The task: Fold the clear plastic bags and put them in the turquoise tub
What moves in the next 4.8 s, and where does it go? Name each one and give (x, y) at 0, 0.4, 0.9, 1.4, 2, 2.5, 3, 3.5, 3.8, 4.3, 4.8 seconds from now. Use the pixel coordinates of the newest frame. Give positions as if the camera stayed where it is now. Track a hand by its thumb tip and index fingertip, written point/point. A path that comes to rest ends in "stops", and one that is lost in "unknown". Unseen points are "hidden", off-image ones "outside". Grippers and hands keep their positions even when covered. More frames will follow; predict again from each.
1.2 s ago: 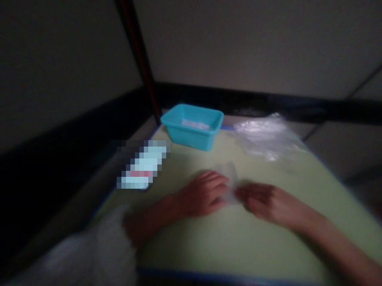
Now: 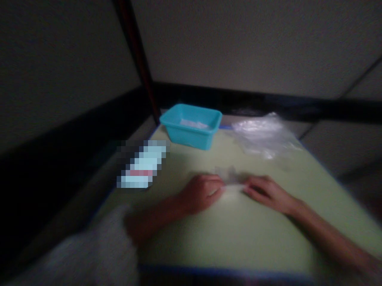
small folded clear plastic bag: (230, 182) (229, 177) (222, 175) (222, 177) (226, 181) (226, 181) (226, 178) stops
left hand: (223, 188)/(221, 196) (217, 179)/(215, 181) (217, 176)/(214, 165) (211, 171)/(210, 161) (233, 199)/(227, 170) (231, 199)/(225, 171) (227, 202)/(224, 172) (226, 211)/(233, 181) (224, 200)/(226, 172) (220, 194)/(224, 173) (222, 177)/(218, 184)
right hand: (244, 190)/(244, 194) (236, 175)/(241, 177) (230, 185)/(226, 172) (223, 195)/(223, 170) (223, 199)/(222, 169) (223, 198)/(222, 170) (230, 197)/(229, 167) (231, 198)/(226, 170) (240, 190)/(234, 185) (238, 187)/(237, 189) (240, 177)/(243, 176)

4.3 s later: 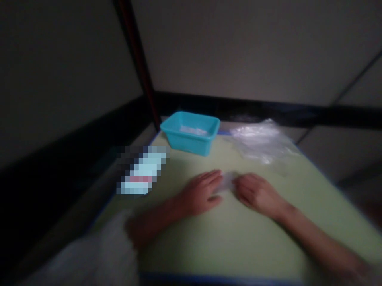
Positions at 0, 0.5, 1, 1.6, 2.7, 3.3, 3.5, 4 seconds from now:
small folded clear plastic bag: (226, 183) (228, 182) (225, 185) (226, 183) (228, 177) (228, 175) (235, 165) (258, 146)
turquoise plastic tub: (190, 133) (190, 133) (190, 133) (190, 133) (190, 133) (190, 131) (194, 132) (226, 149)
left hand: (220, 199)/(224, 178) (221, 182)/(218, 189) (223, 180)/(223, 182) (217, 173)/(216, 179) (192, 149)/(194, 145) (184, 141)/(183, 139) (184, 139)/(183, 139) (202, 150)/(202, 151)
right hand: (237, 192)/(237, 194) (239, 182)/(242, 181) (234, 183)/(230, 182) (234, 184)/(229, 171) (235, 182)/(234, 166) (235, 179)/(233, 164) (242, 168)/(240, 151) (269, 146)/(264, 127)

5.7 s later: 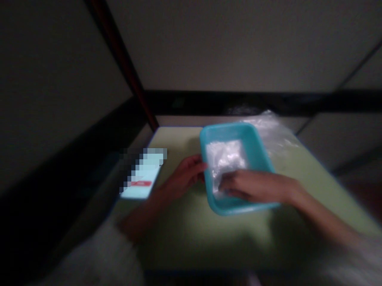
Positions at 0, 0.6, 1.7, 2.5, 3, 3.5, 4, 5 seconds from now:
small folded clear plastic bag: (227, 167) (228, 167) (227, 167) (226, 167) (226, 168) (224, 167) (199, 140) (191, 134)
turquoise plastic tub: (239, 168) (239, 169) (238, 169) (238, 170) (237, 170) (233, 162) (198, 138) (188, 135)
left hand: (211, 166)/(209, 166) (210, 167)/(211, 166) (210, 167)/(211, 165) (210, 167)/(208, 166) (209, 167)/(209, 165) (207, 161)/(206, 159) (185, 141)/(182, 142) (176, 144)/(176, 145)
right hand: (230, 195)/(223, 201) (240, 192)/(225, 204) (242, 195)/(229, 209) (237, 191)/(224, 201) (242, 178)/(234, 184) (252, 154)/(239, 153) (261, 156)/(253, 153) (251, 160)/(250, 148)

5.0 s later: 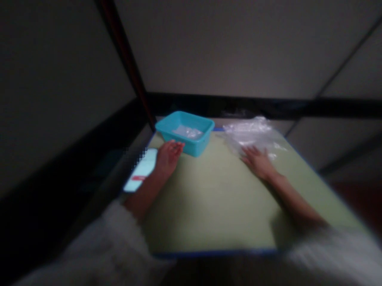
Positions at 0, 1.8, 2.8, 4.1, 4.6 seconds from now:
clear plastic bag: (258, 145) (235, 189) (220, 194) stops
left hand: (174, 142)/(174, 142) (198, 155)/(218, 166) (213, 189)/(216, 193) (220, 206)/(222, 181) (209, 183)/(205, 168)
right hand: (243, 158)/(242, 148) (243, 162)/(234, 154) (237, 177)/(229, 175) (226, 201)/(218, 199) (222, 199)/(210, 186)

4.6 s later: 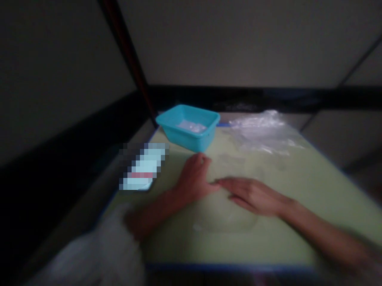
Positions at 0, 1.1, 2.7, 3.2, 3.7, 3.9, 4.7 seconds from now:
left hand: (216, 183)/(211, 166) (212, 173)/(213, 164) unknown
right hand: (231, 201)/(217, 186) (231, 199)/(219, 193) (236, 184)/(228, 183) (245, 163)/(240, 154) (229, 194)/(213, 182) (230, 193)/(217, 177) (234, 191)/(223, 167)

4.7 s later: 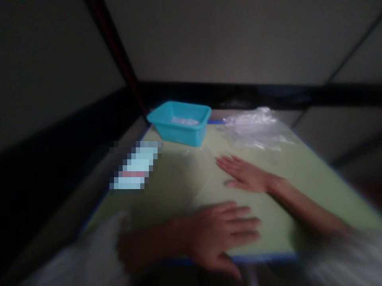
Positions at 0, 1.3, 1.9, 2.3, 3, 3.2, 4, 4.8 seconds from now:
clear plastic bag: (224, 198) (228, 201) (229, 204) (227, 205) (221, 200) (220, 200) (219, 196) (223, 195)
left hand: (243, 282)/(260, 240) (235, 239)/(249, 221) (221, 197)/(220, 175) (219, 188)/(222, 169) (221, 201)/(224, 173) (218, 203)/(219, 171) (189, 226)/(210, 173) (200, 212)/(203, 202)
right hand: (227, 187)/(216, 164) (234, 177)/(222, 166) (233, 173)/(223, 164) (230, 178)/(221, 166) (226, 214)/(216, 169) (232, 230)/(216, 175) (246, 243)/(221, 181) (255, 232)/(253, 243)

